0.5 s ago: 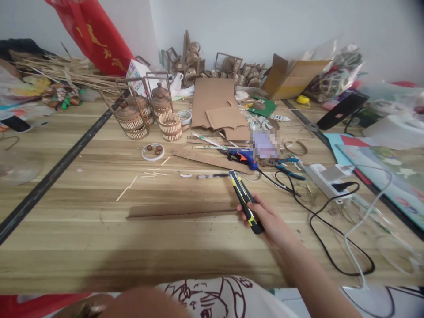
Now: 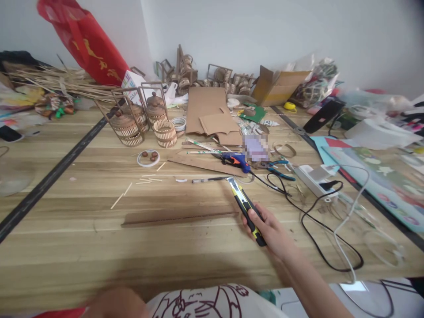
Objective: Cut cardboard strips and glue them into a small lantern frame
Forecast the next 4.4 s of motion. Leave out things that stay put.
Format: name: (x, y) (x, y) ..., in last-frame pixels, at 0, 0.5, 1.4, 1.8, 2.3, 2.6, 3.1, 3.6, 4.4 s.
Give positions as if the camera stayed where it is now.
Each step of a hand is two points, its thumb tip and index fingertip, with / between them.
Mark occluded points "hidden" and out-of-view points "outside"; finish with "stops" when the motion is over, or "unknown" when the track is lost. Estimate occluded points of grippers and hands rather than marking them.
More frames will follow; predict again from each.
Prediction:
black and yellow utility knife: (247, 213) (255, 224) (255, 239) (262, 225) (256, 217) (256, 215) (253, 208) (252, 210) (253, 205)
wide cardboard strip: (180, 216) (180, 216) (187, 216) (186, 217) (193, 213) (194, 213) (192, 207) (192, 208) (192, 216)
right hand: (247, 209)/(247, 216) (253, 218)/(253, 228) (254, 234)/(252, 245) (254, 229)/(257, 207) (255, 222)/(247, 205) (257, 219)/(247, 203) (254, 213)/(244, 199) (255, 214)/(244, 201) (253, 209)/(245, 197)

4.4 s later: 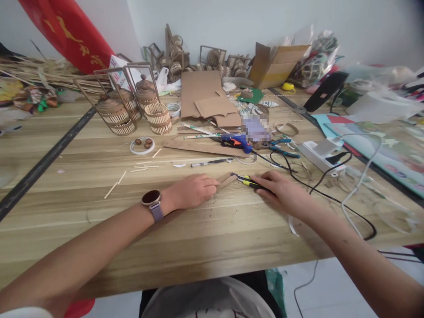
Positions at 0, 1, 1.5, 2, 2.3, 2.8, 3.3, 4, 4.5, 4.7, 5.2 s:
black and yellow utility knife: (257, 185) (254, 191) (255, 189) (251, 195) (250, 198) (249, 197) (244, 199) (239, 206) (235, 210) stops
wide cardboard strip: (193, 200) (191, 204) (185, 218) (187, 217) (188, 215) stops
left hand: (215, 194)/(214, 195) (213, 192)/(224, 188) (217, 194)/(227, 187) (217, 192)/(228, 184) (217, 192)/(230, 180) (217, 202)/(234, 181) (216, 201)/(234, 181) (218, 189)/(232, 181) (219, 186)/(234, 180) (216, 193)/(230, 179) (198, 213)/(221, 189)
right hand: (258, 188)/(248, 178) (255, 197)/(247, 185) (255, 192)/(248, 181) (251, 198)/(244, 188) (249, 202)/(241, 191) (248, 200)/(241, 189) (245, 205)/(238, 193) (240, 211)/(233, 198) (236, 216)/(230, 201) stops

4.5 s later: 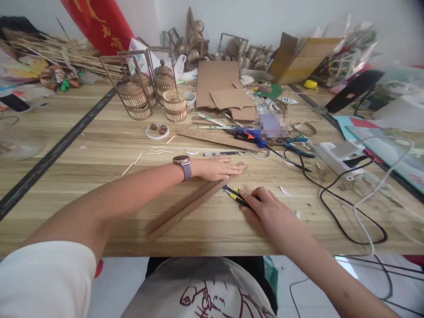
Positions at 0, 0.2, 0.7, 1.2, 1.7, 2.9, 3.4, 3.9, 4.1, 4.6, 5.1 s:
black and yellow utility knife: (244, 201) (245, 200) (243, 199) (238, 206) (246, 193) (238, 209) (231, 220) (227, 225) (226, 224) (221, 235) (214, 241)
wide cardboard strip: (198, 197) (198, 196) (198, 195) (198, 196) (207, 194) (206, 195) (207, 193) stops
left hand: (229, 177)/(244, 173) (226, 183)/(241, 172) (207, 199)/(231, 180) (208, 199)/(230, 178) (218, 191)/(233, 175) (217, 195)/(234, 175) (220, 189)/(235, 175) unknown
right hand: (245, 206)/(239, 192) (246, 203)/(238, 191) (244, 204)/(237, 191) (242, 210)/(235, 197) (246, 197)/(239, 185) (240, 214)/(233, 201) (233, 227)/(225, 212) (229, 231)/(222, 214) (228, 229)/(221, 213) (224, 239)/(218, 220) (218, 248)/(212, 227)

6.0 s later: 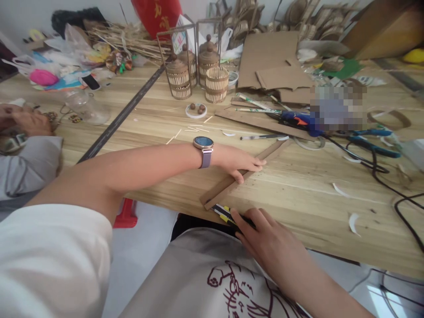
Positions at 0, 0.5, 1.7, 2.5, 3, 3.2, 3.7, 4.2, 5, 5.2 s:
black and yellow utility knife: (239, 223) (231, 235) (330, 189) (341, 179) (371, 192) (371, 192) (371, 192) (371, 192) (346, 178) (340, 180)
narrow cardboard strip: hidden hidden (212, 140) (212, 140) (212, 140) (212, 140) (216, 138) (229, 136) (232, 116) (242, 131)
clear ballpoint pen: (262, 137) (262, 137) (262, 137) (262, 137) (261, 136) (259, 138) (273, 151) (258, 139) (261, 138) (261, 138)
left hand: (241, 184)/(261, 173) (240, 183)/(261, 175) (233, 182)/(234, 180) unknown
right hand: (242, 226)/(233, 211) (243, 242)/(225, 227) (329, 198)/(321, 179) (333, 179)/(328, 169) (272, 138)/(267, 137) (268, 139)/(265, 140) (276, 149)/(271, 148) (275, 142)/(271, 136) (328, 169)/(326, 167) (344, 185)/(343, 180)

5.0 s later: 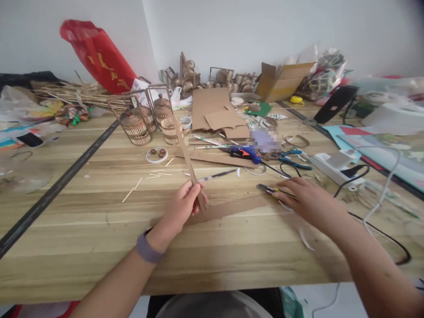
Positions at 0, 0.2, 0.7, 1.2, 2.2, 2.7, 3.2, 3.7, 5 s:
black and yellow utility knife: (286, 198) (286, 197) (227, 192) (230, 196) (235, 188) (244, 180) (235, 194) (228, 204) (229, 204)
narrow cardboard strip: (188, 159) (200, 170) (204, 170) (207, 173) (215, 176) (222, 183) (182, 160) (183, 164) (186, 163)
left hand: (202, 184)/(204, 187) (209, 190)/(211, 185) (215, 195)/(217, 185) (217, 197)/(219, 187) (222, 202)/(228, 199) (224, 210)/(232, 201) (204, 184)/(206, 185) (200, 182)/(203, 189) (203, 183)/(204, 194)
right hand: (272, 192)/(272, 189) (290, 201)/(288, 196) (221, 199)/(216, 181) (225, 202)/(223, 188) (230, 193)/(230, 183) (238, 184)/(237, 175) (231, 201)/(225, 188) (226, 212)/(222, 195) (227, 213)/(223, 195)

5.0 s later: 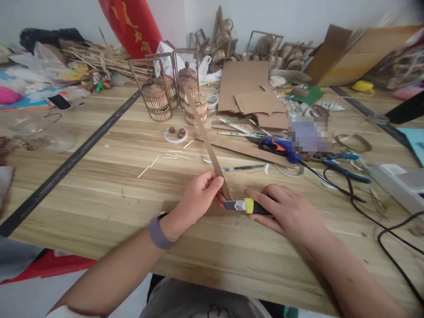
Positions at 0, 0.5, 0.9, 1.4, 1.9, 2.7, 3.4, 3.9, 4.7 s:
black and yellow utility knife: (257, 208) (260, 205) (264, 201) (279, 188) (306, 187) (331, 204) stops
wide cardboard strip: (222, 212) (222, 212) (222, 212) (222, 212) (222, 212) (227, 208) (218, 190) stops
narrow cardboard strip: (209, 148) (211, 149) (216, 151) (220, 155) (186, 121) (182, 162) (187, 149) (193, 134) (166, 139)
clear ballpoint pen: (242, 168) (242, 168) (242, 168) (242, 168) (242, 168) (235, 168) (272, 212) (276, 216) (334, 197)
tapered cardboard strip: (241, 148) (241, 148) (241, 148) (241, 148) (241, 148) (241, 148) (241, 148) (241, 148) (241, 163)
left hand: (227, 176)/(225, 187) (225, 177)/(222, 190) (227, 181)/(225, 194) (229, 182)/(227, 193) (166, 169)/(167, 176) (202, 216)/(201, 207) (201, 161)/(201, 161) (214, 146)/(217, 141) (201, 148)/(201, 154)
right hand: (249, 214)/(246, 193) (252, 212)/(249, 190) (259, 206)/(255, 185) (269, 193)/(264, 176) (295, 189)/(295, 182) (247, 165)/(245, 169) (248, 199)/(249, 198) (251, 198)/(246, 198) (284, 179)/(287, 165)

